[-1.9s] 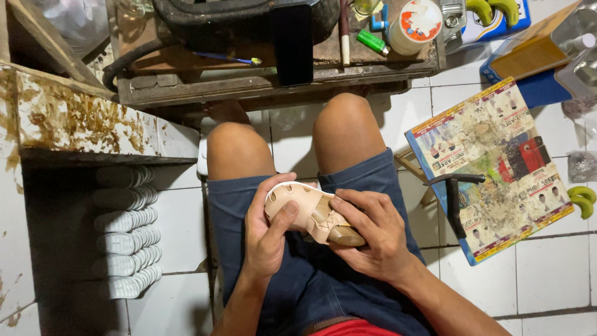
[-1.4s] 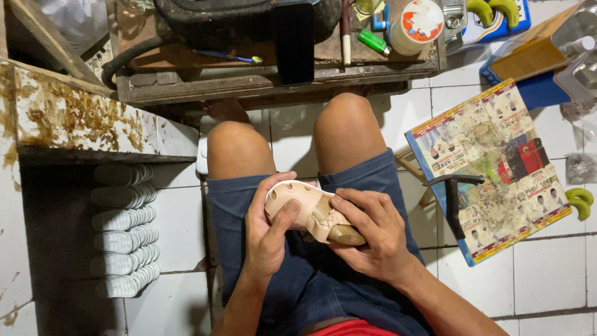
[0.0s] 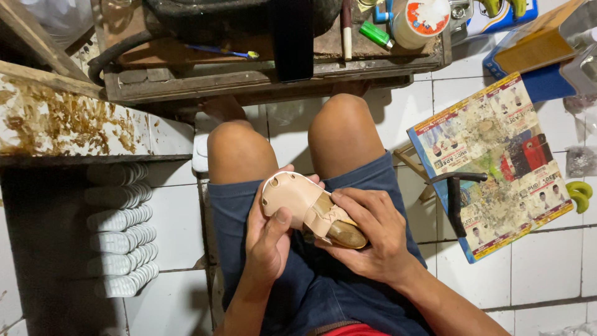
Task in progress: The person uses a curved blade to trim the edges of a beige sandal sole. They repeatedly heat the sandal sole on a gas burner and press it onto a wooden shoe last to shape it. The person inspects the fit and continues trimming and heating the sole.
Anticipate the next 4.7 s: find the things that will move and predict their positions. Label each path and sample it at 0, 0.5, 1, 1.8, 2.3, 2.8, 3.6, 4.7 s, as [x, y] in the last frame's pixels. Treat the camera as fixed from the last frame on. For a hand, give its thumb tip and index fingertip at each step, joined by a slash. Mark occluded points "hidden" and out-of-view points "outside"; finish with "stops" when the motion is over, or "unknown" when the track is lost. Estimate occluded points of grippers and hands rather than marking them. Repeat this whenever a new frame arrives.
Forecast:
beige sandal with white sole on a wooden last: [311, 209] [314, 207] [321, 203] [322, 186] [310, 183] [313, 181] stops
left hand: [286, 209]/[290, 168] [289, 208]/[290, 165] [291, 213]/[294, 168] [297, 212]/[294, 166] [281, 217]/[281, 159] [308, 215]/[289, 164] [297, 214]/[288, 162] [302, 212]/[289, 162]
right hand: [319, 241]/[336, 195] [322, 240]/[338, 192] [329, 239]/[345, 189] [326, 225]/[353, 184] [311, 224]/[335, 174] [318, 219]/[337, 173] stops

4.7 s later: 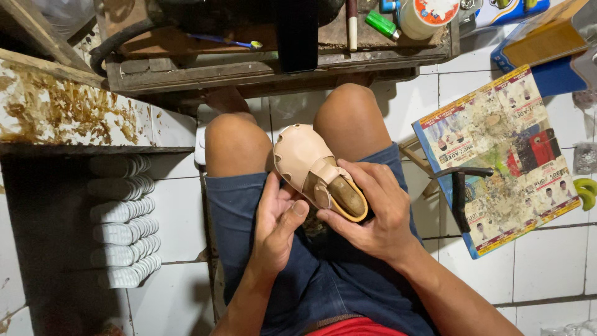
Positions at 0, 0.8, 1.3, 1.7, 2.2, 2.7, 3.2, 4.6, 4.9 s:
beige sandal with white sole on a wooden last: [319, 172] [318, 171] [319, 171] [302, 196] [312, 201] [317, 196] [319, 196] [321, 218] [322, 219]
left hand: [304, 203]/[291, 153] [307, 202]/[294, 154] [300, 196]/[292, 155] [299, 205]/[278, 170] [324, 215]/[281, 172] [324, 206]/[283, 187] [320, 197]/[287, 184] [309, 241]/[282, 198] [309, 241]/[273, 189]
right hand: [320, 210]/[342, 162] [319, 210]/[341, 161] [321, 210]/[343, 161] [321, 224]/[335, 188] [322, 222]/[343, 188] [330, 226]/[349, 190] [331, 226]/[350, 190] [337, 233]/[347, 225] [333, 241]/[344, 228]

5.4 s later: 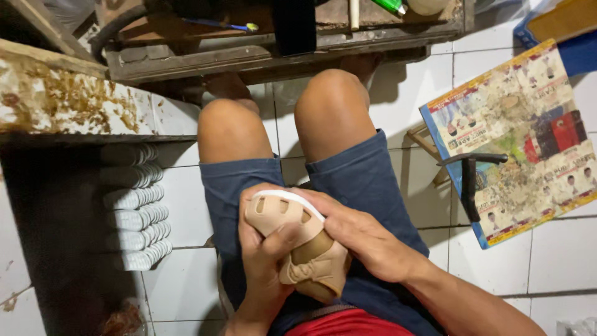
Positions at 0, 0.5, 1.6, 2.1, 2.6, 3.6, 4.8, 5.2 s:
beige sandal with white sole on a wooden last: [297, 241] [303, 205] [289, 208] [313, 195] [310, 194] [311, 200] [361, 204] [367, 220]
dark metal cobbler's hammer with curved blade: [469, 174] [469, 174] [470, 171] [477, 206] [437, 232] [429, 204] [483, 152] [471, 169]
left hand: [288, 226]/[274, 196] [283, 222]/[272, 185] [243, 206]/[256, 157] [276, 174]/[286, 149] [294, 188]/[295, 145] [319, 203]/[321, 159] [398, 254]/[367, 163] [404, 268]/[372, 165]
right hand: [335, 220]/[299, 196] [395, 185]/[338, 153] [453, 168]/[476, 136] [465, 182]/[435, 165] [409, 225]/[380, 218] [384, 202]/[363, 190] [445, 156]/[459, 121] [368, 257]/[385, 203]

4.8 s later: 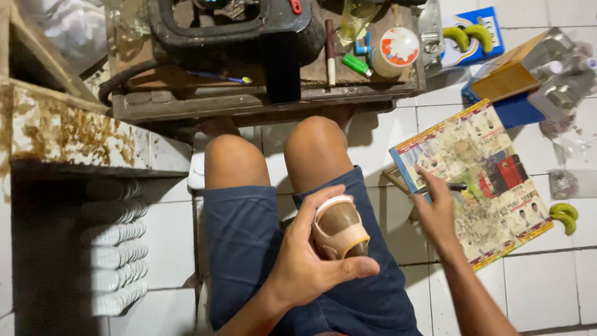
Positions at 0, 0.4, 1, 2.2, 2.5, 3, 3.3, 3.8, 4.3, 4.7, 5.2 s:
beige sandal with white sole on a wooden last: [340, 229] [344, 242] [340, 302] [252, 241] [237, 240] outside outside outside hidden hidden hidden
beige sandal upper on a wooden last: hidden hidden hidden hidden hidden outside outside outside [252, 216] [297, 109] [338, 109]
left hand: [371, 271]/[343, 194] [377, 284]/[347, 195] outside/[353, 260] [254, 263]/[234, 207] [228, 272]/[204, 212] outside outside outside [201, 210]/[175, 189] [158, 165]/[145, 150] [208, 165]/[195, 155]
right hand: [411, 193]/[421, 163] [347, 279]/[359, 226] outside/[335, 247] [291, 243]/[269, 212] [281, 241]/[261, 214] [205, 298]/[182, 260] outside outside [271, 179]/[232, 195] [318, 66]/[279, 74] [361, 71]/[329, 80]

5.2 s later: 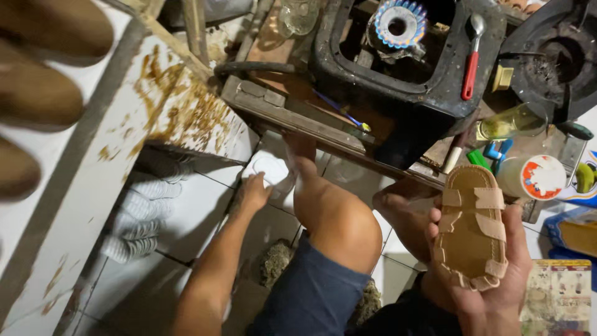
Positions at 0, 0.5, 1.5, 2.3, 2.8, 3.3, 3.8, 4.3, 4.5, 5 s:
beige sandal upper on a wooden last: [470, 229] [453, 232] [450, 226] [450, 204] [450, 205] [455, 213] [459, 75] outside [420, 13] [439, 15]
white rubber sole: [269, 168] [267, 173] [264, 186] outside outside outside [374, 20] [352, 207] [358, 202] [357, 197]
left hand: [278, 177]/[271, 161] [263, 176]/[263, 157] [262, 171]/[281, 165] outside outside outside [394, 42]/outside [360, 179]/[375, 169] [357, 174]/[371, 159] [352, 159]/[370, 149]
right hand: [522, 208]/[472, 189] [497, 211]/[437, 195] [497, 206]/[443, 186] [497, 189]/[451, 164] [498, 188]/[447, 165] [500, 197]/[453, 175] [476, 54]/[464, 61] outside [408, 4]/outside [418, 4]/outside

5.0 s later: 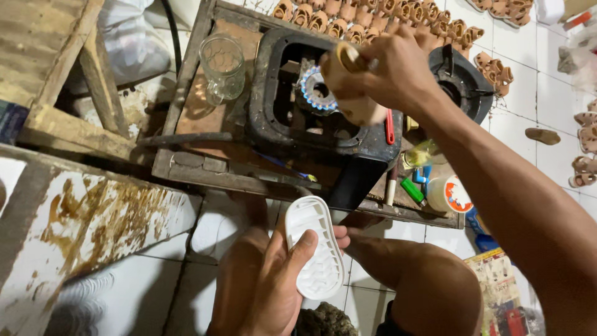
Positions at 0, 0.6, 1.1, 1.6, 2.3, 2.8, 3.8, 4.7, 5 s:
beige sandal upper on a wooden last: [353, 84] [318, 47] [418, 220] outside outside outside outside outside outside
white rubber sole: [314, 247] [321, 237] [317, 257] outside outside outside outside outside outside
left hand: [309, 232]/[321, 212] [304, 211]/[316, 187] [283, 236]/[315, 207] outside/[331, 288] outside outside outside outside outside
right hand: [334, 76]/[352, 63] [290, 23]/[318, 35] [452, 196]/[398, 182] outside/[409, 310] outside outside outside outside outside

